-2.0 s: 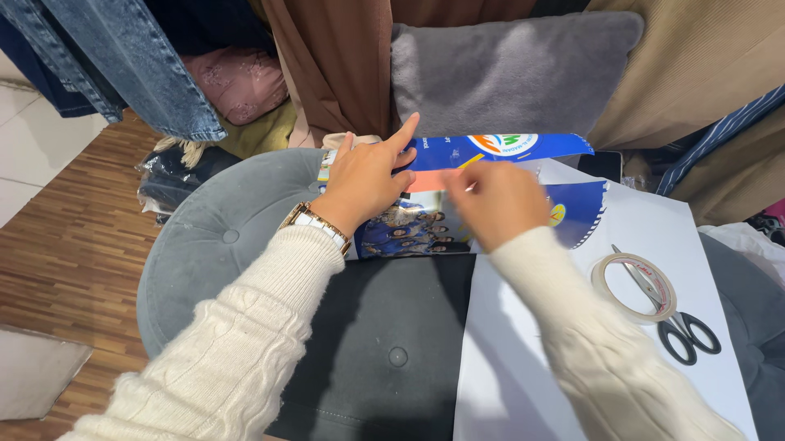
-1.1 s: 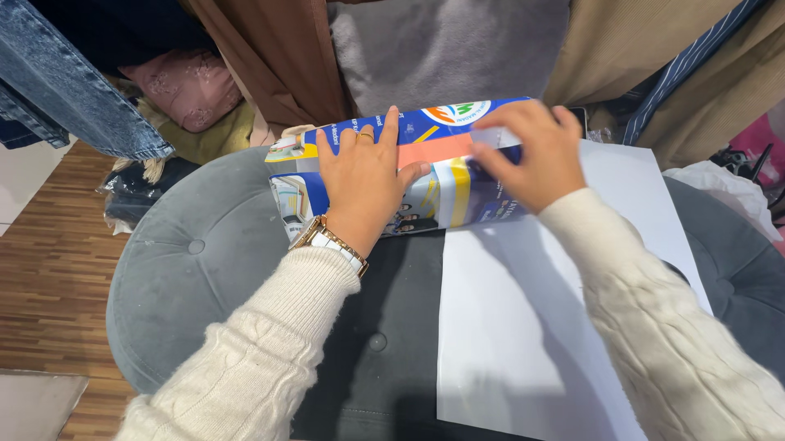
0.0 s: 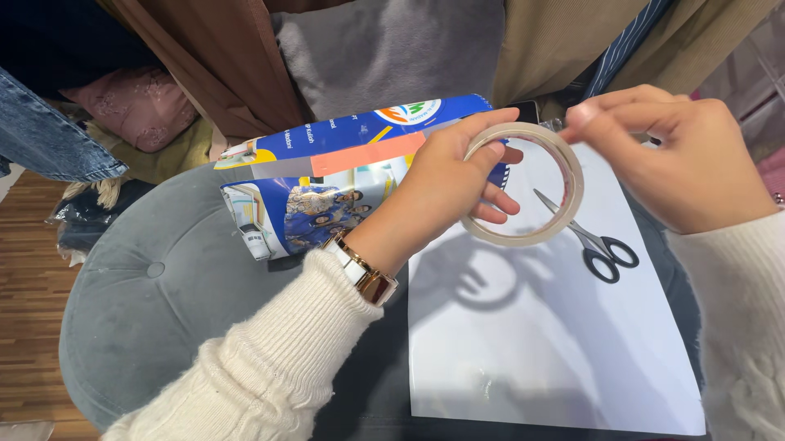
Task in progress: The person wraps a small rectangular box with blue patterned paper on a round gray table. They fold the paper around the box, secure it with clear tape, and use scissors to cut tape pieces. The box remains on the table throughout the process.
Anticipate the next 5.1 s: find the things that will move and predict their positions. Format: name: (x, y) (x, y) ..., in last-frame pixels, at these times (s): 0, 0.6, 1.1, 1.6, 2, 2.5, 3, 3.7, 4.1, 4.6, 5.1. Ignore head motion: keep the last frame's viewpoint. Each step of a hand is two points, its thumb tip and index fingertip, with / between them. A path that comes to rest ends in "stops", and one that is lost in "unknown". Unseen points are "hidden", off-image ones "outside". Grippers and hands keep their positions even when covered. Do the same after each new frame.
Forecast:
roll of clear tape: (520, 184) (496, 182) (491, 187) (492, 227) (512, 203) (482, 211) (496, 222) (480, 195) (473, 217) stops
black-handled scissors: (589, 239) (589, 239) (589, 239) (589, 239) (589, 239) (589, 239) (595, 233) (632, 186) (611, 200) (613, 199) (606, 195)
left hand: (496, 144)/(505, 112) (475, 146)/(496, 137) (468, 152)/(496, 149) (459, 221)/(472, 191) (534, 163)/(534, 162) (512, 145)/(514, 146) (533, 157)/(515, 146) (499, 134)/(502, 133) (491, 126)/(499, 140) (476, 103)/(484, 142) (471, 152)/(494, 136)
right hand: (589, 120)/(576, 126) (565, 153)/(549, 142) (565, 149)/(553, 141) (573, 128)/(571, 121) (543, 154)/(551, 137) (607, 231)/(626, 222) (607, 259)/(623, 258) (643, 236)/(654, 192) (635, 249)/(646, 213) (635, 248)/(644, 212) (637, 245)/(639, 208)

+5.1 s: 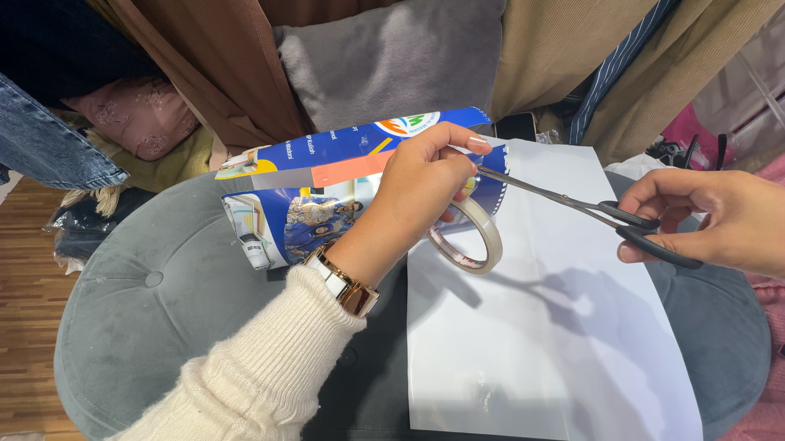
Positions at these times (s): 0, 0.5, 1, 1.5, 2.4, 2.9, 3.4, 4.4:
blue patterned wrapping paper: (351, 203) (351, 203) (351, 203) (351, 203) (322, 212) (359, 198) (359, 205) (356, 206)
roll of clear tape: (465, 233) (466, 238) (447, 250) (388, 268) (385, 285) (361, 275) (364, 292) (363, 288)
black-handled scissors: (595, 209) (586, 212) (607, 229) (595, 267) hidden hidden hidden (592, 264)
left hand: (464, 167)/(486, 151) (471, 188)/(499, 145) (466, 191)/(489, 139) (400, 200)/(423, 153) (383, 229)/(368, 154) (363, 223)/(360, 163) (363, 235)/(326, 155) (355, 239)/(292, 157)
right hand: (625, 258)/(627, 222) (627, 242)/(624, 219) (631, 245)/(631, 239) (619, 287)/(622, 263) (410, 161)/(417, 165) (391, 166)/(401, 144) (393, 175)/(384, 133) (369, 186)/(390, 200)

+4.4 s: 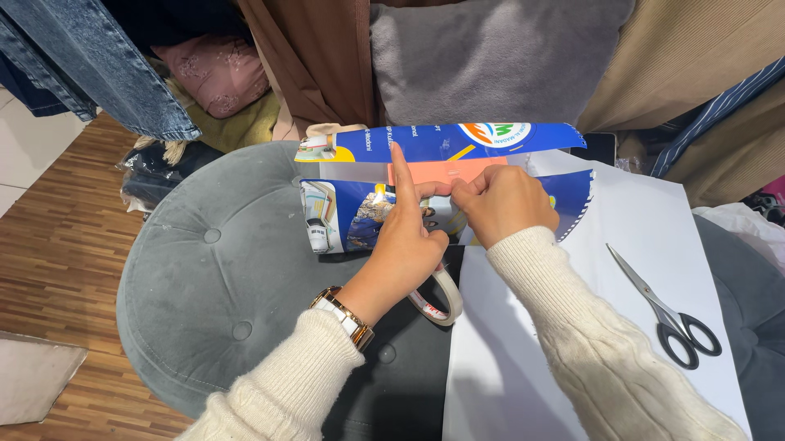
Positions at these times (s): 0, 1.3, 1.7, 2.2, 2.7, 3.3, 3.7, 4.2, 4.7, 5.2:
blue patterned wrapping paper: (439, 206) (449, 205) (480, 218) (480, 218) (480, 218) (480, 218) (470, 209) (435, 205) (441, 207) (462, 203)
roll of clear tape: (434, 292) (450, 305) (528, 262) (524, 229) (540, 221) (543, 237) (544, 241) (531, 244) (522, 237) (528, 234)
left hand: (433, 239)/(387, 145) (453, 240)/(416, 129) (531, 200)/(467, 62) (509, 165)/(479, 46) (496, 155)/(471, 43) (481, 150)/(488, 58) (499, 160)/(477, 61) (511, 189)/(517, 173) (504, 199)/(521, 177) (518, 203)/(485, 218)
right hand: (455, 188)/(472, 206) (507, 200)/(489, 222) (547, 236)/(523, 201) (546, 193)/(530, 214) (538, 169)/(532, 212) (522, 179)/(521, 216) (530, 187)/(523, 221) (532, 210)/(514, 238) (672, 318)/(681, 313) (667, 344)/(696, 341)

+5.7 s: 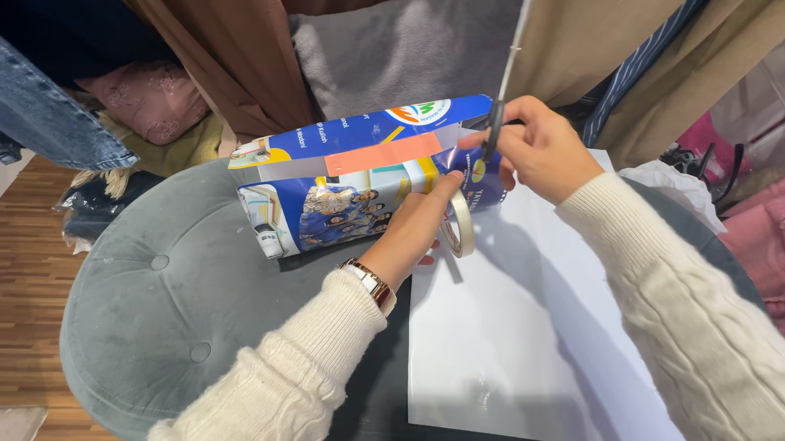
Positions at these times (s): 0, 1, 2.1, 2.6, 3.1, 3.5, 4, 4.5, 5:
blue patterned wrapping paper: (374, 198) (383, 206) (383, 206) (383, 206) (383, 206) (397, 205) (393, 205) (389, 209) (394, 202)
small pink box: (383, 154) (383, 154) (383, 154) (383, 154) (383, 154) (408, 152) (407, 156) (401, 162) (408, 155)
roll of clear tape: (457, 220) (466, 261) (450, 274) (445, 289) (372, 148) (393, 160) (397, 163) (399, 169) (407, 158)
black-handled scissors: (500, 98) (456, 104) (532, 225) (530, 246) (526, 265) stops
left hand: (458, 175)/(450, 204) (463, 205)/(464, 222) (450, 227)/(475, 235) (461, 234)/(486, 247) (332, 78)/(377, 81) (360, 106)/(391, 118) (370, 114)/(398, 123) (374, 115)/(400, 123) (381, 106)/(409, 115)
right hand: (492, 133)/(497, 129) (477, 139)/(471, 137) (567, 238)/(569, 243) (557, 254)/(559, 249) (568, 148)/(558, 140) (441, 190)/(458, 167) (444, 193)/(446, 193) (435, 203)/(459, 227) (450, 184)/(453, 166)

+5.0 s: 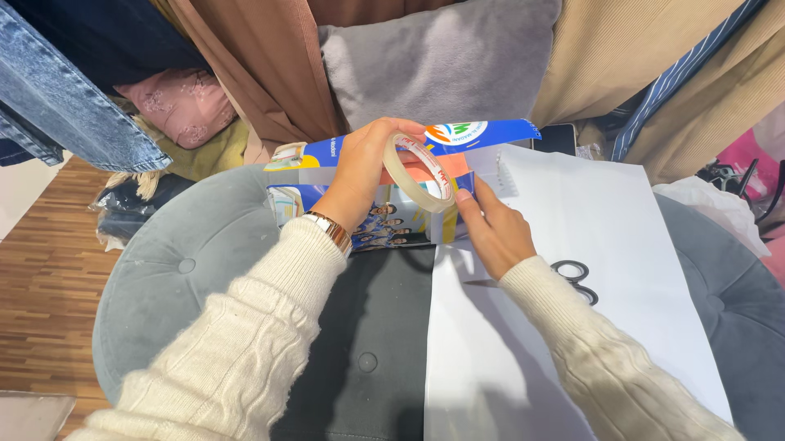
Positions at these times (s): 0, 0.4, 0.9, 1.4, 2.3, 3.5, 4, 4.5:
small pink box: (420, 170) (417, 172) (415, 169) (416, 170) (417, 178) (422, 184) stops
roll of clear tape: (420, 173) (422, 176) (416, 174) (419, 177) (423, 185) (423, 184) (431, 192) (428, 189)
left hand: (393, 123)/(421, 130) (395, 129)/(420, 136) (390, 129)/(416, 137) (392, 133)/(418, 141) (393, 138)/(420, 146) (394, 138)/(420, 145) (403, 144)/(427, 155) (403, 145)/(427, 155)
right hand: (464, 198)/(467, 179) (466, 197)/(464, 214) (475, 189)/(455, 153) (467, 186)/(459, 190) (492, 210)/(493, 209) (519, 208)/(497, 214) (492, 224)/(490, 241) (490, 210)/(512, 193)

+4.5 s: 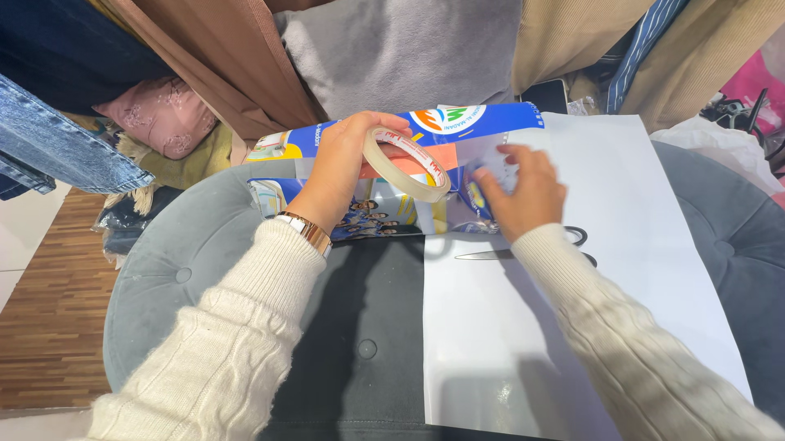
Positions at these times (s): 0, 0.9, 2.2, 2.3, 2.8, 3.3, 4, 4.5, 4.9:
blue patterned wrapping paper: (399, 208) (393, 206) (384, 181) (384, 181) (378, 187) (398, 187) (374, 162) (367, 158) (386, 162)
small pink box: (407, 159) (408, 153) (392, 143) (392, 143) (392, 143) (412, 143) (355, 129) (352, 126) (376, 134)
roll of clear tape: (406, 163) (404, 160) (507, 296) (509, 302) stops
left hand: (376, 120)/(404, 126) (371, 119)/(404, 129) (440, 274)/(443, 269) (393, 212)/(403, 225) (272, 129)/(261, 115) (377, 123)/(369, 81) (420, 170)/(412, 86) (422, 160)/(405, 86) (390, 162)/(372, 83)
right hand: (481, 177)/(503, 156) (480, 207)/(453, 144) (516, 270)/(508, 250) (519, 271)/(517, 232) (499, 142)/(492, 139) (521, 166)/(511, 146) (496, 188)/(487, 181) (488, 151)/(485, 140) (451, 180)/(469, 149)

